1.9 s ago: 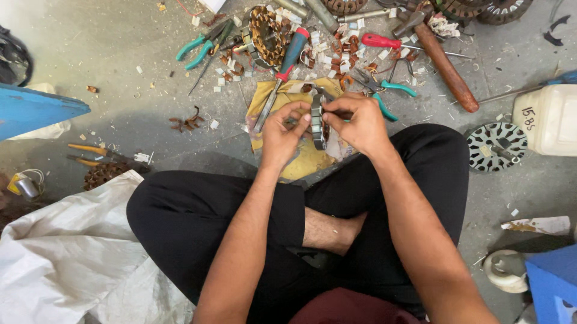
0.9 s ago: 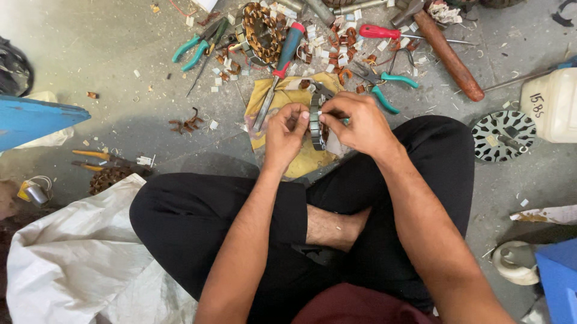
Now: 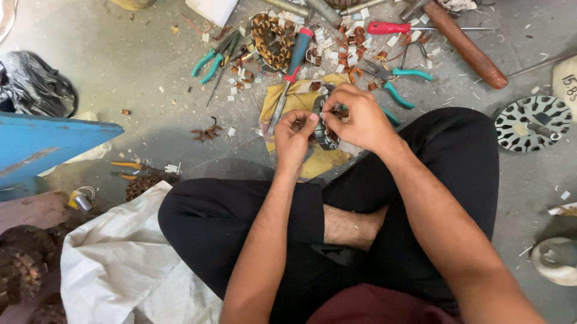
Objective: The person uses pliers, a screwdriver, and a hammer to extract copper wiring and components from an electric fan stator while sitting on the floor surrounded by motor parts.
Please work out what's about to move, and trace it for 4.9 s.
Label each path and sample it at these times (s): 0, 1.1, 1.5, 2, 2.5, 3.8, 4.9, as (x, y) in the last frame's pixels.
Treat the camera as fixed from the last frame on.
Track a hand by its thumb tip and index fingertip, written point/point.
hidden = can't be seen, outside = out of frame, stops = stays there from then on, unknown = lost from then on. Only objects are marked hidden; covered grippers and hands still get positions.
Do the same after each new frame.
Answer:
fan stator with copper coils and shaft: (325, 124) (317, 134) (318, 133) (315, 133) (317, 131) (311, 114) (313, 125)
left hand: (313, 117)/(311, 120) (307, 118)/(308, 116) (309, 120)/(310, 117) (304, 119)/(307, 121) (315, 120)/(301, 108) (296, 116)/(303, 118) (303, 115)/(304, 115)
right hand: (328, 119)/(330, 111) (320, 125)/(324, 113) (322, 122)/(324, 114) (319, 125)/(321, 116) (337, 107)/(345, 92) (317, 115)/(319, 110) (314, 122)/(316, 113)

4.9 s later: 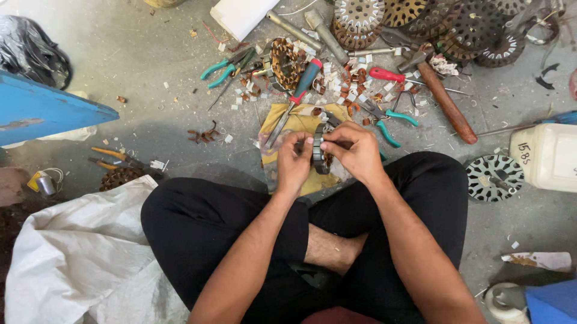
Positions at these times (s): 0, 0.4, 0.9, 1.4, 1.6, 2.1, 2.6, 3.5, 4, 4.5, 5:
fan stator with copper coils and shaft: (321, 149) (323, 153) (324, 153) (322, 156) (323, 156) (315, 150) (312, 154) (312, 157) (315, 156) (316, 147) (317, 151)
left hand: (312, 139)/(312, 139) (317, 142)/(313, 146) (313, 142)/(315, 134) (315, 141)/(318, 135) (314, 141)/(318, 135) (304, 133)/(308, 134) (305, 138)/(306, 134) (307, 136)/(307, 131) (305, 136)/(306, 132) (304, 131)/(305, 126) (297, 131)/(290, 129)
right hand: (323, 147)/(326, 139) (325, 148)/(329, 143) (339, 132)/(348, 125) (328, 143)/(331, 140) (327, 140)/(332, 138) (316, 154)/(316, 137) (313, 147)/(316, 137) (316, 161)/(310, 150) (318, 160)/(312, 147) (320, 174)/(311, 135) (320, 156)/(320, 138)

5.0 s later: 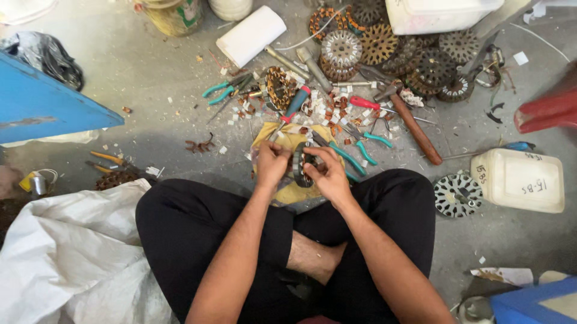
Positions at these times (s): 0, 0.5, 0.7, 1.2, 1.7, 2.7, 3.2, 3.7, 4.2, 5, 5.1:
fan stator with copper coils and shaft: (303, 165) (307, 172) (307, 175) (305, 175) (306, 178) (310, 173) (309, 172) (306, 171) (306, 175) (308, 170) (309, 170)
left hand: (286, 147)/(280, 145) (302, 155)/(306, 149) (305, 156)/(309, 152) (304, 158)/(308, 154) (297, 155)/(301, 157) (299, 156)/(302, 156) (299, 154)/(304, 152) (299, 157)/(301, 156) (300, 159)/(305, 162) (298, 159)/(301, 156) (298, 159)/(302, 155)
right hand: (305, 167)/(306, 152) (319, 156)/(321, 149) (319, 153)/(320, 151) (315, 157)/(318, 158) (313, 162)/(322, 158) (309, 160)/(315, 158) (314, 165)/(314, 161) (313, 170)/(312, 161) (308, 171)/(313, 163) (311, 164)/(316, 156) (311, 164)/(315, 156)

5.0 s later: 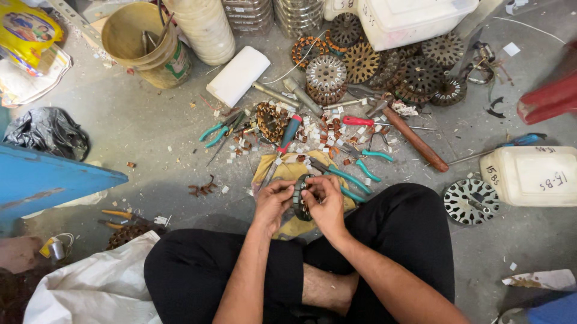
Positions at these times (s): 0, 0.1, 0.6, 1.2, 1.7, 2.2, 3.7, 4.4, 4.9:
left hand: (292, 187)/(295, 183) (292, 187)/(295, 182) (291, 188)/(295, 179) (292, 187)/(295, 182) (291, 183)/(294, 181) (289, 180)/(294, 176) (296, 184)/(301, 177) (280, 176)/(289, 177) (295, 184)/(299, 179)
right hand: (304, 191)/(307, 182) (304, 191)/(306, 182) (301, 190)/(303, 186) (305, 186)/(315, 171) (300, 185)/(308, 181) (304, 182)/(307, 179) (309, 184)/(312, 180) stops

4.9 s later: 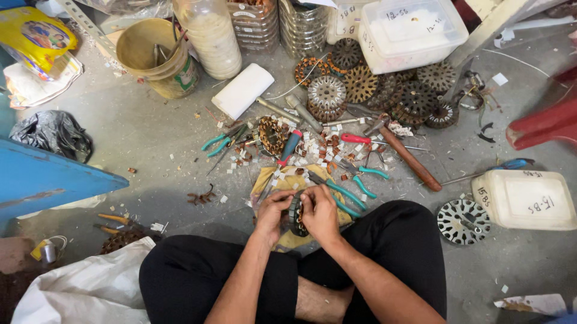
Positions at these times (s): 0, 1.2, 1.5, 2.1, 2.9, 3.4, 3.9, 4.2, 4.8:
fan stator with copper coils and shaft: (298, 213) (300, 218) (299, 220) (301, 219) (302, 215) (301, 188) (281, 196) (292, 198) (289, 208)
left hand: (292, 198)/(295, 193) (292, 196)/(298, 194) (295, 199)/(299, 198) (292, 195)/(298, 199) (271, 188)/(267, 183) (283, 190)/(305, 182) (258, 192)/(282, 178) (275, 185)/(280, 172) (285, 188)/(284, 190)
right hand: (305, 195)/(307, 195) (309, 200)/(310, 198) (307, 201)/(308, 200) (317, 205)/(316, 199) (291, 220)/(317, 205) (322, 210)/(313, 174) (296, 222)/(297, 196) (301, 211)/(298, 210) (294, 232)/(295, 215)

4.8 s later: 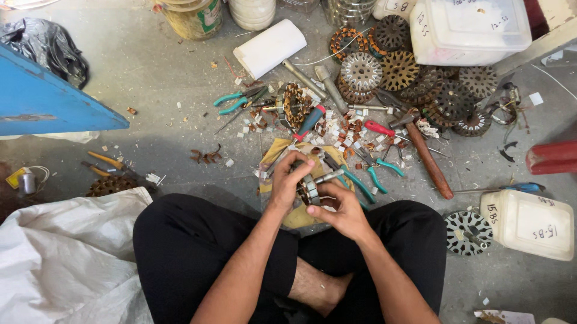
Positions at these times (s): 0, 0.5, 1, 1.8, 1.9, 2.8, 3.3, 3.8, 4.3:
fan stator with copper coils and shaft: (307, 185) (315, 177) (325, 190) (333, 200) (333, 200) (333, 200) (333, 200) (333, 200) (318, 203)
large screwdriver with teal and red handle: (298, 138) (298, 138) (298, 138) (298, 138) (298, 138) (297, 149) (308, 142) (315, 148) (327, 147)
large teal-handled pliers: (347, 176) (347, 176) (347, 176) (347, 176) (347, 176) (340, 186) (357, 172) (368, 162) (368, 162)
left hand: (311, 164)/(307, 166) (315, 163)/(310, 163) (318, 171)/(312, 173) (314, 174)/(310, 172) (313, 172)/(310, 170) (311, 152)/(307, 129) (320, 133)/(318, 119) (326, 142)/(325, 120) (339, 150)/(338, 128)
right hand: (309, 210)/(311, 193) (329, 184)/(331, 175) (337, 182)/(337, 174) (331, 312)/(368, 319) outside (350, 212)/(351, 186) (360, 190)/(373, 175) (339, 188)/(344, 174) (323, 186)/(329, 181)

